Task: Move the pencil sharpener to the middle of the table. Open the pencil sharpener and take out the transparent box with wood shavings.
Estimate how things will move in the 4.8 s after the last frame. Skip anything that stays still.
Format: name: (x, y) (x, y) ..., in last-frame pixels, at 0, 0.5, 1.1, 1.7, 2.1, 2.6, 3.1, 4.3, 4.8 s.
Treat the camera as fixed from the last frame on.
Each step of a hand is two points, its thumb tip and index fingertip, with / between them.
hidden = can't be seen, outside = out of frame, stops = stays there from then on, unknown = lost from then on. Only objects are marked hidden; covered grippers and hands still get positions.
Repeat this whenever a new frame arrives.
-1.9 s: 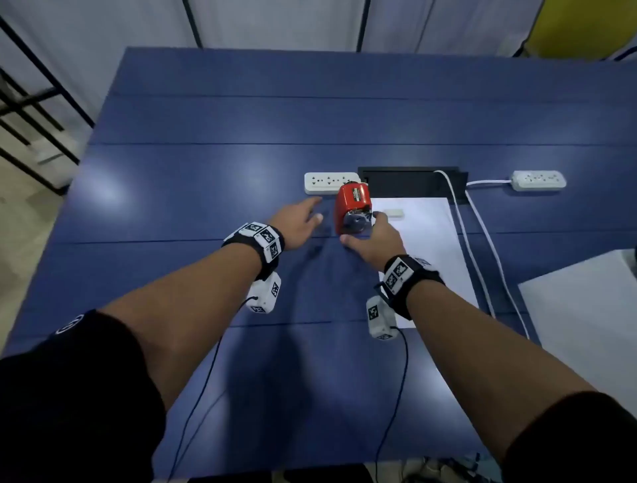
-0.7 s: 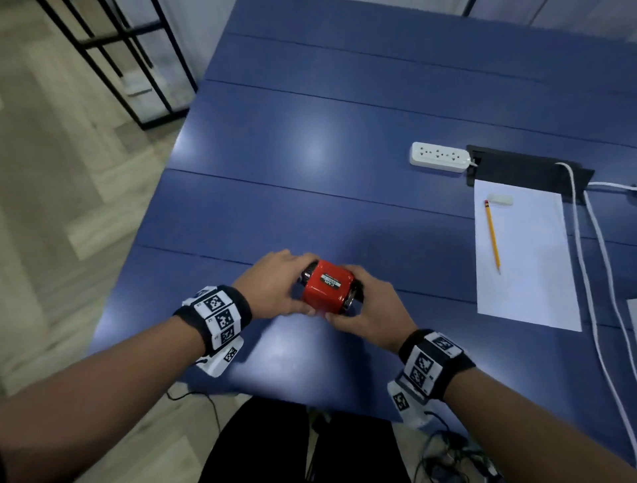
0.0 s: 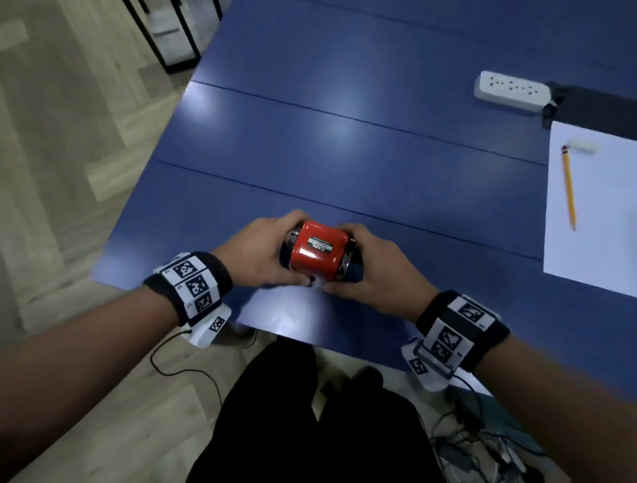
red pencil sharpener: (320, 252) (316, 249) (319, 254) (320, 254) (322, 253) (324, 253) (323, 250) (315, 262) (319, 266)
left hand: (311, 286)/(312, 233) (314, 288)/(325, 234) (304, 297)/(326, 229) (305, 284)/(274, 256) (309, 287)/(307, 264) (308, 274)/(285, 274) (304, 273)/(287, 269) (298, 296)/(276, 257) (314, 302)/(338, 237)
right hand: (325, 287)/(332, 234) (332, 291)/(338, 241) (339, 297)/(338, 242) (330, 300)/(351, 242) (323, 290)/(337, 246) (323, 292)/(337, 248) (321, 294)/(338, 249) (321, 300)/(344, 258) (315, 300)/(342, 264)

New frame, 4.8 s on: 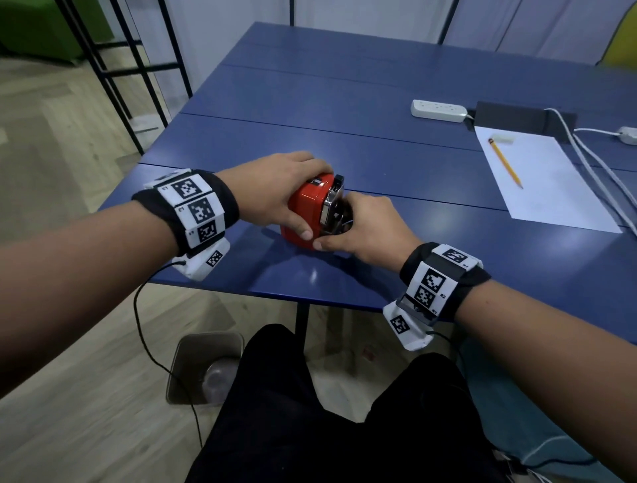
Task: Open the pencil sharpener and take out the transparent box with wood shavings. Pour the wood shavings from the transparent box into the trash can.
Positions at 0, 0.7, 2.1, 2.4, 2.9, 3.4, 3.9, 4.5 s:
red pencil sharpener: (313, 210) (312, 213) (313, 213) (313, 214) (313, 209) (321, 198) stops
transparent plastic box: (335, 228) (339, 228) (336, 228) (337, 229) (349, 243) (350, 252) (348, 256) (244, 298)
pile of wood shavings: hidden (338, 232) (336, 231) (336, 231) (350, 245) (351, 254) (348, 258) (245, 301)
left hand: (313, 241)/(328, 179) (308, 240)/(327, 182) (308, 241)/(328, 185) (308, 241)/(328, 185) (310, 236)/(330, 181) (324, 226)/(322, 145) (306, 288)/(289, 226) (241, 327)/(225, 260)
right hand: (313, 245)/(334, 216) (317, 248)/(343, 223) (315, 246)/(341, 222) (317, 247)/(343, 222) (338, 261)/(363, 232) (339, 273)/(360, 239) (350, 281)/(368, 241) (249, 328)/(262, 278)

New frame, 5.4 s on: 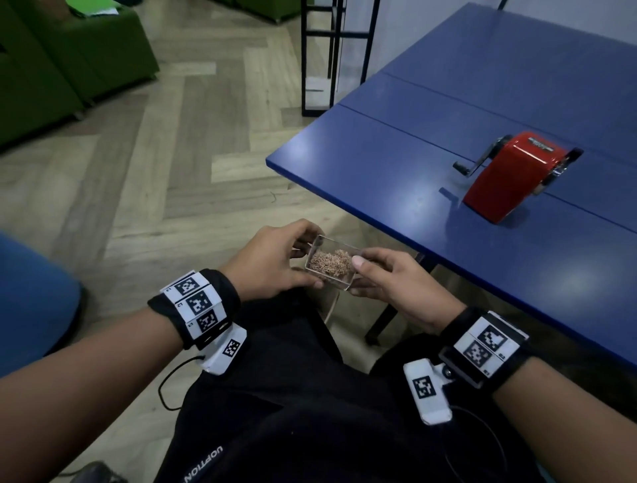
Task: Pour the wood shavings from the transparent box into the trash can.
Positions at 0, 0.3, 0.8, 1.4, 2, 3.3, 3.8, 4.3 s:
transparent plastic box: (332, 262) (329, 263) (320, 258) (320, 280) (312, 292) (308, 292) (303, 297) (303, 299)
pile of wood shavings: (331, 263) (328, 264) (319, 259) (320, 281) (311, 293) hidden hidden hidden
left hand: (322, 288)/(320, 239) (319, 289)/(318, 243) (303, 277)/(308, 235) (275, 296)/(266, 295) (268, 306)/(268, 308) stops
right hand: (354, 259)/(348, 259) (348, 260)/(340, 263) (334, 257)/(328, 263) (331, 280)/(327, 279) (313, 297)/(323, 290) (315, 306)/(316, 292) (313, 308)/(312, 297) (312, 310)/(312, 297)

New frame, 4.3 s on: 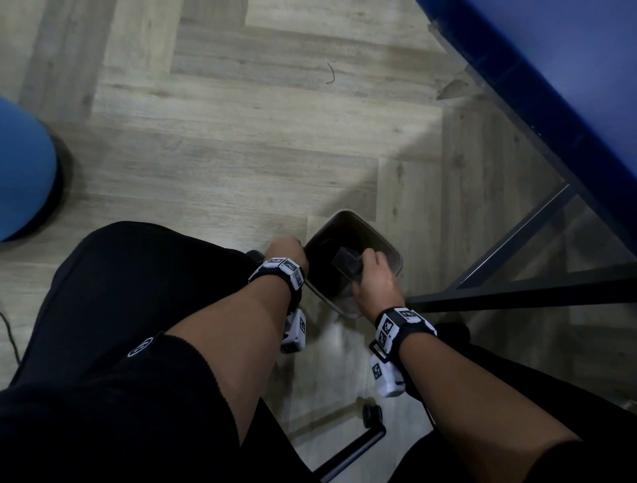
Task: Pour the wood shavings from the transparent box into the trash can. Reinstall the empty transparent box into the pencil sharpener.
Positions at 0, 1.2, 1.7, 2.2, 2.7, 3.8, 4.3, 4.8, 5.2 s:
transparent plastic box: (348, 264) (367, 258) (369, 256) (420, 266) (496, 356) hidden outside outside outside
left hand: (297, 253)/(299, 256) (300, 256)/(299, 259) (315, 246)/(308, 229) (402, 295)/(425, 225) (461, 398)/(480, 317) unknown
right hand: (358, 283)/(362, 265) (369, 279)/(377, 262) (367, 270)/(382, 255) (433, 264)/(431, 259) (500, 416)/(522, 322) unknown

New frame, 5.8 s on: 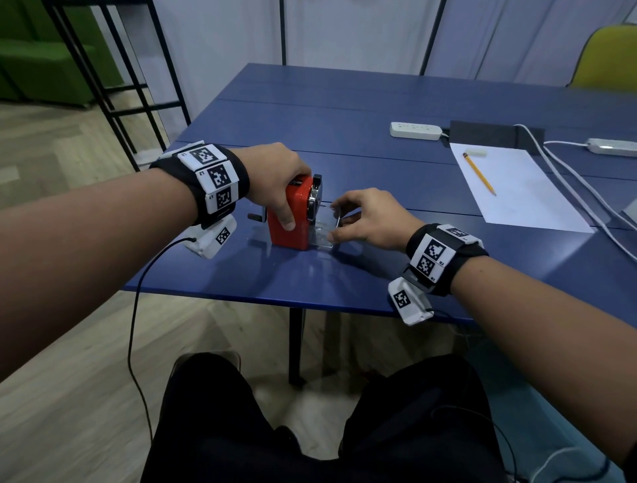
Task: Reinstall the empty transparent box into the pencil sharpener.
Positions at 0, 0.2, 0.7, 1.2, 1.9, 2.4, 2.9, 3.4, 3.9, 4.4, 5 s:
transparent plastic box: (322, 227) (322, 228) (320, 229) (317, 229) (318, 224) (313, 227) (310, 229) (309, 231) (308, 231) (302, 234) (294, 237)
left hand: (298, 229)/(297, 193) (298, 228)/(297, 192) (297, 229)/(294, 193) (291, 240)/(298, 175) (294, 241)/(287, 201) (290, 238)/(290, 201) (284, 239)/(291, 207) (285, 241)/(291, 208) (285, 242)/(285, 193) (319, 208)/(293, 162) (280, 246)/(285, 202)
right hand: (328, 238)/(332, 212) (328, 237)/(333, 212) (320, 238)/(328, 211) (322, 243)/(332, 203) (316, 245)/(325, 218) (308, 244)/(321, 228) (316, 234)/(316, 210) (312, 232)/(311, 212) (313, 240)/(323, 210) (298, 240)/(309, 203) (300, 245)/(299, 195)

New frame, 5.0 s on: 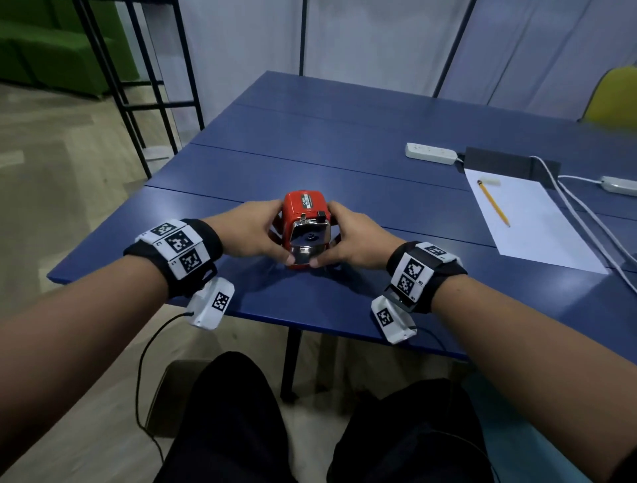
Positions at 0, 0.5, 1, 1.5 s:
red pencil sharpener: (306, 229) (393, 181) (462, 157) (457, 161)
transparent plastic box: (307, 255) (385, 207) (454, 175) (452, 177)
left hand: (292, 263)/(300, 218) (375, 210)/(377, 175) (446, 177)/(444, 159) (447, 178)/(440, 163)
right hand: (312, 264)/(315, 212) (389, 216)/(398, 174) (458, 181)/(465, 158) (461, 181)/(463, 167)

